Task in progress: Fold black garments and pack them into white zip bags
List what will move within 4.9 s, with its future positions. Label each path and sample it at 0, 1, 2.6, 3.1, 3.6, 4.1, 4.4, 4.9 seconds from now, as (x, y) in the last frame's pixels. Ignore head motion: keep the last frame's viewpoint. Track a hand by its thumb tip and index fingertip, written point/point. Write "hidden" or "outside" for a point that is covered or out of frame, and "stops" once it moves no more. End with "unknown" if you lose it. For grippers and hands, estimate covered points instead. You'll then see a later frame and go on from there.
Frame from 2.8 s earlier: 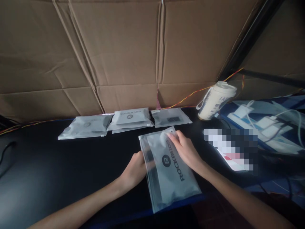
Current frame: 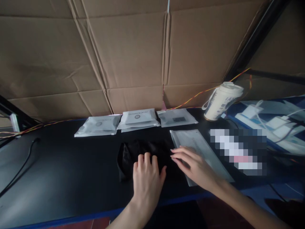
black garment: (143, 159) (132, 162) (129, 164) (138, 168) stops
left hand: (160, 165)/(155, 161) (76, 163)/(73, 164) unknown
right hand: (177, 159)/(172, 159) (173, 157)/(169, 157) (187, 180)/(182, 175) (162, 170)/(160, 161) (151, 157)/(155, 137) (152, 157)/(153, 138) unknown

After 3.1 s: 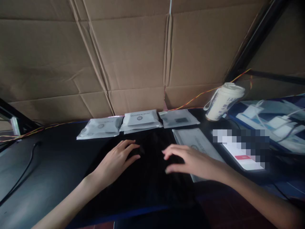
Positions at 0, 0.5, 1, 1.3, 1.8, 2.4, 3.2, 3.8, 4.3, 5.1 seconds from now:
black garment: (143, 170) (141, 170) (141, 170) (140, 170) (141, 170) (144, 173) (142, 171) (138, 156) (135, 157) (138, 154)
left hand: (138, 156)/(139, 147) (141, 164)/(138, 145) (129, 140)/(126, 137) (128, 142)/(126, 138) (128, 140)/(128, 138) (137, 173)/(137, 149) unknown
right hand: (168, 172)/(166, 162) (156, 159)/(158, 138) (156, 159)/(156, 139) unknown

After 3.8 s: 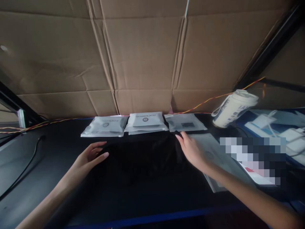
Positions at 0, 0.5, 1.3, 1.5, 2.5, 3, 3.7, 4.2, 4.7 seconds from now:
black garment: (143, 159) (140, 160) (143, 156) (142, 155) (151, 150) (162, 157) (160, 155) (159, 153) (147, 157)
left hand: (107, 152)/(106, 144) (90, 159)/(92, 151) (108, 152)/(103, 152) (105, 153)/(103, 150) (153, 128)/(150, 125) (166, 157)/(168, 150) (160, 161)/(166, 153) (159, 161)/(164, 152) (138, 135)/(146, 139)
right hand: (178, 136)/(179, 138) (177, 137)/(179, 139) (182, 143)/(175, 138) (182, 141)/(175, 136) (169, 132)/(159, 141) (172, 147)/(173, 153) (183, 156)/(195, 159) (180, 147)/(187, 148) (157, 166)/(151, 156)

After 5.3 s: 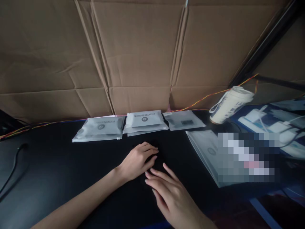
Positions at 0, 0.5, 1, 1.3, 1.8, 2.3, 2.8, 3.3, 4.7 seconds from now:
white ROCKBROS zip bag: (215, 155) (215, 155) (215, 155) (215, 155) (215, 155) (215, 155) (214, 153) (193, 158) (194, 165)
black garment: (153, 167) (156, 166) (156, 163) (163, 163) (176, 151) (174, 165) (157, 142) (197, 181) (186, 169)
left hand: (156, 158)/(162, 155) (160, 165)/(165, 152) (157, 163)/(157, 147) (160, 163)/(159, 144) (154, 157)/(156, 139) (165, 166)/(181, 158) (161, 136)/(158, 136) (181, 180)/(204, 175) (179, 177)/(194, 167)
right hand: (159, 189)/(146, 184) (173, 172)/(171, 163) (165, 165)/(167, 165) (164, 164)/(170, 159) (197, 152)/(189, 143) (198, 175)/(194, 164) (204, 155)/(203, 152) (199, 169)/(190, 168) (222, 195)/(199, 175)

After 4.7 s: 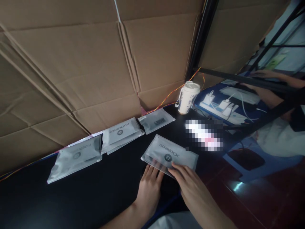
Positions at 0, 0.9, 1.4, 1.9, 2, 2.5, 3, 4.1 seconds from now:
white ROCKBROS zip bag: (170, 159) (172, 166) (173, 170) (174, 173) (174, 172) (171, 168) (171, 165) (165, 161)

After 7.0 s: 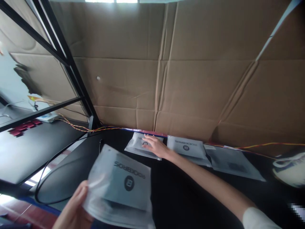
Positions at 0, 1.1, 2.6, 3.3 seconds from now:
white ROCKBROS zip bag: (145, 146) (152, 143) stops
white ROCKBROS zip bag: hidden (234, 198) (259, 216) (254, 224)
right hand: (143, 146)/(142, 139) (253, 214)/(241, 202) outside outside

